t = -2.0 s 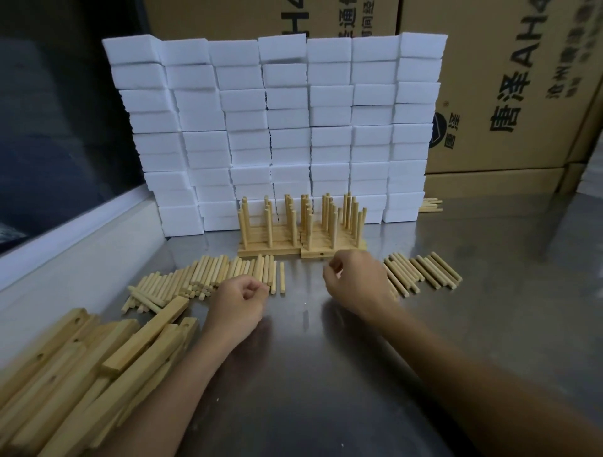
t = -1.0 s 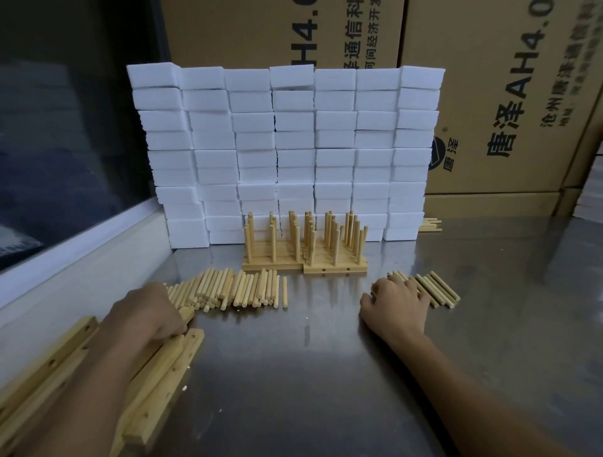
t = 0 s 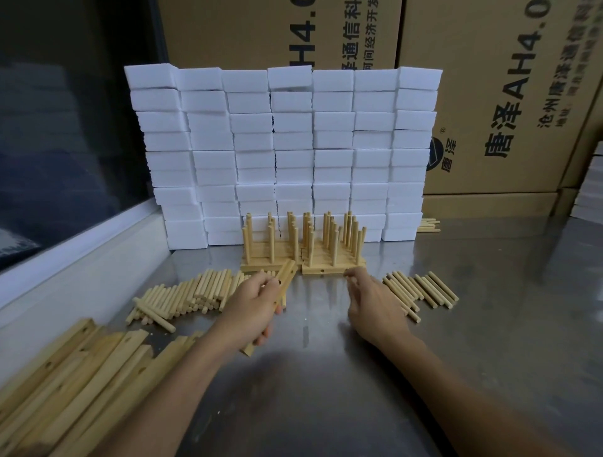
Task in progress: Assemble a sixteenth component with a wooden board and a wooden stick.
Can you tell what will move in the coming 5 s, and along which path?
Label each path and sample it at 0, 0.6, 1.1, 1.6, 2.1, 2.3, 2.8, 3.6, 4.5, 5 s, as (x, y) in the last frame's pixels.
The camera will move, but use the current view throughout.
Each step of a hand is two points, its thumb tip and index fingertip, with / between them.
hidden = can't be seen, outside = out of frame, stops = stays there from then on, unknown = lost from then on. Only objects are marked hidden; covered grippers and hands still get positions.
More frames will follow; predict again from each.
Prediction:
wooden board with holes: (270, 306) (277, 319) (275, 319) (274, 313) (277, 313) (279, 312) (282, 309) (265, 319) (257, 316) (257, 313)
round wooden dowel: hidden hidden (308, 291) (310, 295) (313, 297) (313, 293) (317, 291) (297, 279) (275, 263) (256, 257)
left hand: (274, 278)/(282, 290) (279, 288)/(299, 294) (290, 292)/(296, 273) (291, 298)/(297, 277) (296, 300)/(297, 273) (298, 294)/(301, 269) (302, 296)/(304, 267) (268, 292)/(277, 288) (263, 302)/(273, 299) (260, 294)/(268, 293)
right hand: (348, 284)/(344, 272) (310, 283)/(306, 284) (306, 292)/(296, 284) (308, 305)/(305, 298) (309, 291)/(298, 301) (311, 301)/(307, 301) (314, 281)/(307, 304) (311, 271)/(313, 282) (358, 295)/(356, 290) (338, 271)/(338, 274)

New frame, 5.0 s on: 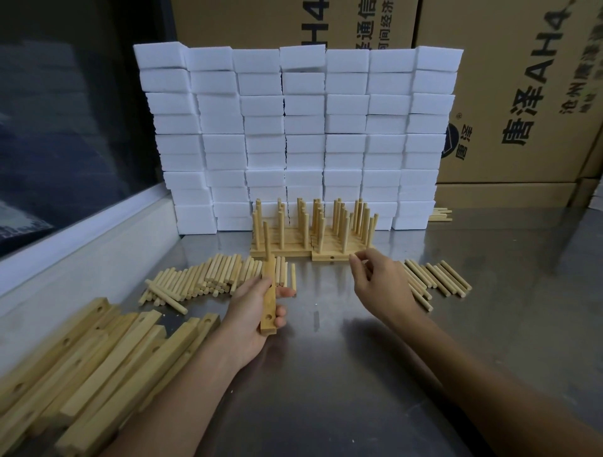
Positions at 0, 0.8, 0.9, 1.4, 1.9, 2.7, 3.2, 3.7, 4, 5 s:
wooden board with holes: (269, 297) (276, 297) (278, 297) (288, 290) (291, 288) (297, 285) (298, 291) (287, 295) (276, 295) (273, 294)
round wooden dowel: (268, 241) (283, 242) (290, 241) (298, 238) (316, 242) (333, 251) (326, 248) (308, 243) (283, 242) (286, 241)
round wooden dowel: hidden (342, 262) (342, 262) (316, 278) (314, 288) (322, 286) (321, 282) (305, 271) (281, 265) (287, 267)
left hand: (271, 278)/(279, 277) (285, 293)/(291, 277) (288, 292)/(293, 275) (297, 295)/(303, 280) (301, 299)/(308, 282) (302, 301)/(316, 288) (306, 302)/(318, 280) (281, 282)/(303, 281) (269, 283)/(288, 285) (273, 282)/(289, 283)
right hand: (350, 257)/(349, 260) (340, 265)/(333, 256) (330, 258)/(335, 269) (311, 275)/(310, 282) (308, 280)/(311, 290) (312, 280)/(324, 300) (302, 278)/(303, 286) (284, 283)/(288, 284) (338, 269)/(345, 272) (375, 282)/(379, 286)

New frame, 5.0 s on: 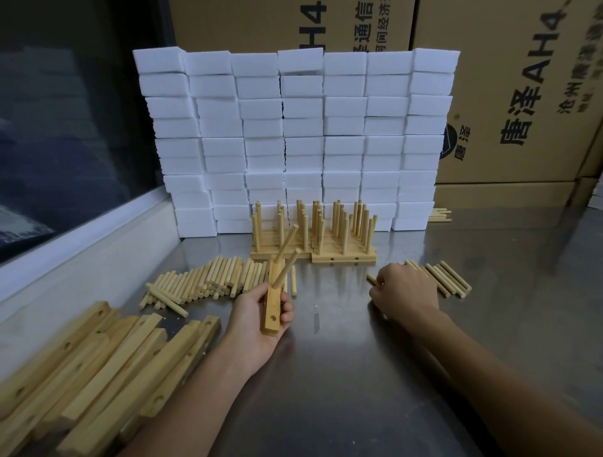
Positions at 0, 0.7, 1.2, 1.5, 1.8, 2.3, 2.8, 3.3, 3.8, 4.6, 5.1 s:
wooden board with holes: (273, 296) (270, 297) (265, 297) (264, 299) (264, 297) (265, 299) (264, 300) (264, 300) (264, 299) (265, 291) (281, 286)
round wooden dowel: (285, 243) (281, 244) (271, 245) (268, 244) (267, 244) (270, 244) (273, 248) (278, 249) (277, 247) (247, 244) (260, 247)
round wooden dowel: (286, 269) (284, 270) (276, 270) (273, 271) (271, 270) (274, 271) (281, 273) (285, 274) (282, 269) (275, 259) (294, 255)
round wooden dowel: hidden hidden hidden (326, 269) (331, 267) (295, 302) (290, 317) hidden hidden (306, 268) (327, 265)
left hand: (273, 284)/(289, 284) (267, 281)/(283, 285) (258, 273)/(279, 283) (258, 273)/(278, 286) (257, 273)/(276, 286) (258, 274)/(277, 285) (260, 274)/(279, 284) (257, 274)/(284, 283) (270, 297)/(277, 296) (252, 275)/(289, 279) (273, 279)/(275, 269)
right hand: (375, 283)/(379, 287) (375, 268)/(384, 276) (333, 250)/(335, 271) (318, 254)/(328, 269) (329, 270)/(326, 259) (280, 302)/(286, 307) (279, 314)/(274, 318) (292, 316)/(287, 314) (268, 311)/(271, 298) (295, 276)/(294, 295) (309, 294)/(312, 295)

